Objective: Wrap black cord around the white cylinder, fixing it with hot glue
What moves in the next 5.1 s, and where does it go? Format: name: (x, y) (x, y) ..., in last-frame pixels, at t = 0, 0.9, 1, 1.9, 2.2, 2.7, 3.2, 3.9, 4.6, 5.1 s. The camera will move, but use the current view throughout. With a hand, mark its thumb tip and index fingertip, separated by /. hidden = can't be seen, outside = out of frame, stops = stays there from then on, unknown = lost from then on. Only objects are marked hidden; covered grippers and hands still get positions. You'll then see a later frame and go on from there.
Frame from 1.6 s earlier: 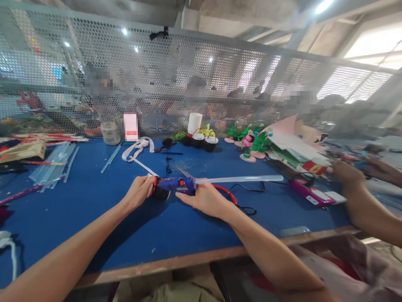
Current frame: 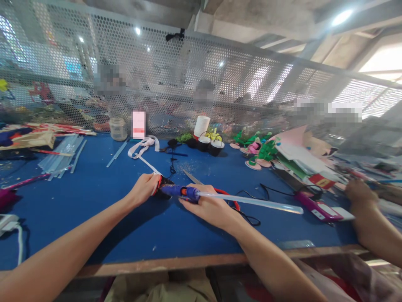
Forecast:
blue hot glue gun: (183, 193) (186, 184) (187, 184) (189, 182) (191, 182) (192, 178) (191, 181) (184, 193) (201, 166) (205, 160)
right hand: (182, 198)/(186, 202) (185, 190)/(187, 193) (185, 191)/(187, 194) (187, 191)/(186, 191) (188, 191)/(191, 196) (189, 190)/(194, 196) (188, 192)/(191, 196) (184, 197)/(190, 203) (195, 178)/(199, 182) (204, 160)/(207, 169)

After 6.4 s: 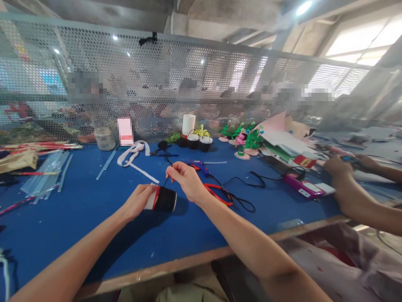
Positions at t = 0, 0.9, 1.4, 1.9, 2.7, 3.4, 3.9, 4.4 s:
white cylinder with black wrapping and red band: (163, 199) (167, 202) (167, 202) (167, 202) (158, 186) (159, 182) (161, 185) (160, 188)
black cord: (168, 176) (165, 171) (164, 170) (164, 170) (163, 164) stops
left hand: (158, 185)/(155, 197) (162, 190)/(155, 205) (162, 191)/(154, 205) (162, 190)/(155, 205) (150, 173)/(153, 183) (162, 192)/(161, 180) (164, 196)/(163, 186) (155, 181)/(157, 189)
right hand: (167, 168)/(170, 174) (163, 175)/(167, 180) (161, 180)/(166, 187) (160, 183)/(165, 189) (157, 190)/(158, 180) (162, 178)/(164, 182) (162, 188)/(163, 175) (158, 199)/(162, 180)

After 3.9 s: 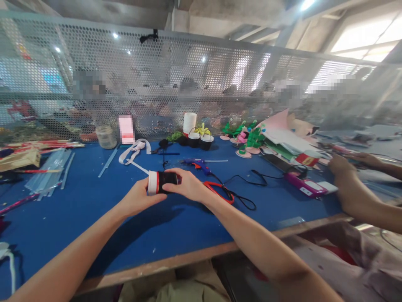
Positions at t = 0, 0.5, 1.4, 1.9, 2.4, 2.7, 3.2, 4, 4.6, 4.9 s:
white cylinder with black wrapping and red band: (162, 182) (161, 185) (163, 197) (165, 198) (162, 193) (161, 193) stops
blue hot glue gun: (199, 164) (199, 164) (199, 164) (199, 164) (199, 164) (195, 162) (197, 149) (176, 188) (176, 193) (175, 193)
left hand: (165, 194)/(164, 184) (156, 179)/(158, 186) (166, 187)/(159, 201) (164, 183)/(158, 198) (160, 181)/(152, 195) (161, 181)/(151, 194) (159, 179)/(153, 197) (156, 177)/(154, 192) stops
right hand: (163, 186)/(164, 173) (160, 196)/(163, 177) (160, 190)/(156, 178) (180, 162)/(179, 164) (205, 163)/(209, 160) (199, 170)/(203, 167) (192, 161)/(195, 166) (179, 196)/(183, 199) (179, 199)/(183, 204) (179, 199)/(183, 203)

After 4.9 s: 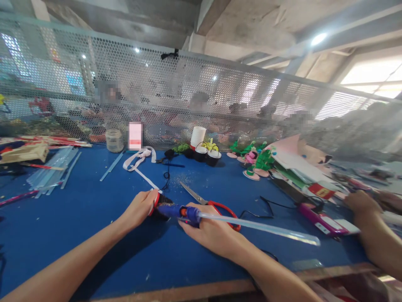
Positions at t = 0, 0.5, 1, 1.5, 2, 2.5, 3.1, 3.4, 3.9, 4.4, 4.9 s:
blue hot glue gun: (182, 213) (184, 211) (188, 203) (191, 201) (192, 198) (189, 202) (188, 203) (187, 198) (187, 192) (207, 169) hidden
right hand: (183, 218)/(187, 224) (184, 217)/(189, 222) (187, 213)/(193, 220) (189, 212)/(199, 222) (189, 208)/(199, 220) (187, 213)/(193, 220) (187, 211)/(189, 215) (187, 207)/(191, 214) (186, 202)/(191, 211) (207, 173)/(208, 181) (193, 174)/(200, 183)

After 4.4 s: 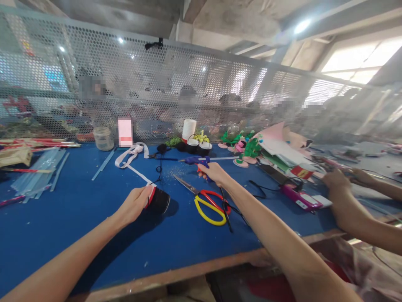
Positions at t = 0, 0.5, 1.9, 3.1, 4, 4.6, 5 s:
white cylinder with black wrapping and red band: (158, 200) (159, 200) (165, 210) (167, 208) (166, 209) (162, 196) (159, 204)
blue hot glue gun: (197, 161) hidden (202, 172) stops
black cord: (159, 169) (159, 169) (172, 181) (179, 171) (179, 172) (176, 170) (176, 170)
left hand: (154, 185)/(151, 201) (155, 188)/(150, 204) (163, 192)/(158, 209) (159, 198)/(148, 214) (158, 197)/(148, 213) (157, 188)/(161, 198) (160, 191)/(160, 202)
right hand: (198, 165)/(199, 172) (184, 167)/(191, 175) (170, 174)/(172, 180) (160, 186)/(169, 193) (159, 188)/(164, 196) (162, 202)/(157, 190) (153, 220)/(150, 187)

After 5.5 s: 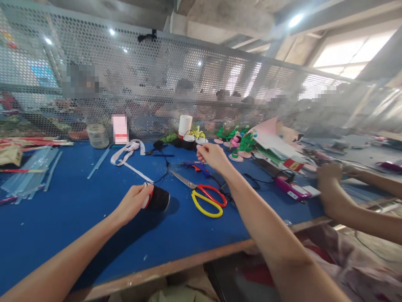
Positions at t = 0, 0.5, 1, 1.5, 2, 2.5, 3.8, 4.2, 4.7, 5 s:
white cylinder with black wrapping and red band: (157, 198) (157, 198) (151, 192) (149, 196) (149, 195) (148, 196) stops
blue hot glue gun: (200, 168) (197, 162) (178, 169) (169, 190) (166, 199) (167, 197) (171, 190) stops
left hand: (156, 184)/(154, 200) (155, 185)/(150, 201) (148, 179)/(143, 193) (146, 181)/(145, 194) (146, 182)/(144, 194) (146, 181)/(145, 194) (148, 184)/(147, 198) (149, 184)/(142, 199) stops
right hand: (197, 148)/(197, 157) (199, 169)/(199, 168) (175, 183)/(175, 183) (169, 198)/(171, 198) (168, 205)/(173, 208) (170, 203)/(176, 207) (173, 198)/(173, 200) (174, 195)/(178, 201) (175, 195)/(179, 201) (173, 196)/(173, 197)

